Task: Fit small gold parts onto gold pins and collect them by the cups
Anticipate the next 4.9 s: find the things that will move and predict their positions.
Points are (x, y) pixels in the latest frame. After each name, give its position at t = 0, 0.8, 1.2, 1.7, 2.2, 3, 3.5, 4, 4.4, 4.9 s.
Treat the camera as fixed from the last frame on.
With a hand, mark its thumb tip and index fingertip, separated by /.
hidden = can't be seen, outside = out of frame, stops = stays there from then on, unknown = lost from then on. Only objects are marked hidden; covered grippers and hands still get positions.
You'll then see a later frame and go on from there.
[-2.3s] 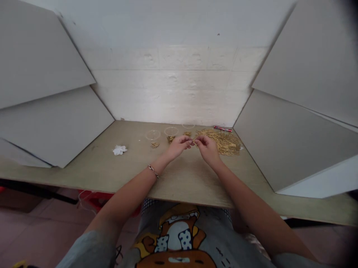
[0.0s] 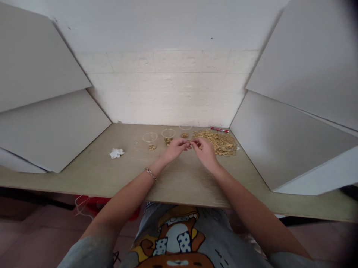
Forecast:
thin gold pin: (190, 141) (191, 143) (192, 143) (191, 143) (193, 142) (196, 140) (200, 138) stops
left hand: (190, 145)/(192, 146) (191, 145)/(193, 148) (191, 144)/(192, 148) (191, 146)/(192, 149) (179, 147)/(183, 135) (178, 136)/(182, 128) (190, 145)/(184, 131) (183, 146)/(182, 141) (173, 132)/(186, 133) (175, 143)/(180, 140)
right hand: (192, 143)/(191, 144) (192, 144)/(191, 146) (195, 142)/(194, 144) (193, 144)/(191, 145) (196, 142)/(194, 143) (199, 140)/(198, 141) (202, 139)/(201, 139) stops

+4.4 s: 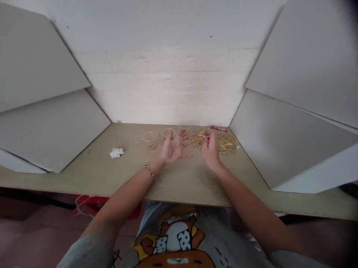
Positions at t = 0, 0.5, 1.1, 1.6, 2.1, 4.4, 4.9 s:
thin gold pin: (202, 137) (200, 137) (200, 137) (202, 137) (195, 140) (192, 143) (189, 142)
left hand: (173, 131)/(186, 132) (175, 142)/(180, 139) (170, 129)/(190, 134) (169, 130)/(197, 142) (188, 139)/(191, 143) (192, 146)/(193, 149) (188, 141)/(191, 148)
right hand: (205, 136)/(203, 137) (204, 137)/(202, 137) (203, 137)/(202, 137) (206, 136)/(204, 136) (199, 140)/(196, 140) unknown

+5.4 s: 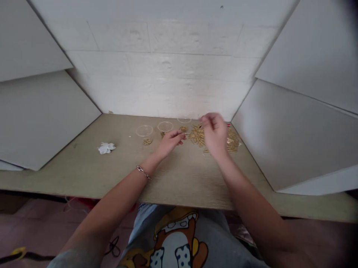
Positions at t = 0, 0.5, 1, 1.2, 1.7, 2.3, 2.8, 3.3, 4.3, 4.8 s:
right hand: (198, 122)/(196, 119) (190, 136)/(188, 136) (191, 136)/(188, 136) (190, 136)/(187, 137) (190, 137)/(188, 137) (190, 138)/(188, 138) (189, 139)/(187, 139) stops

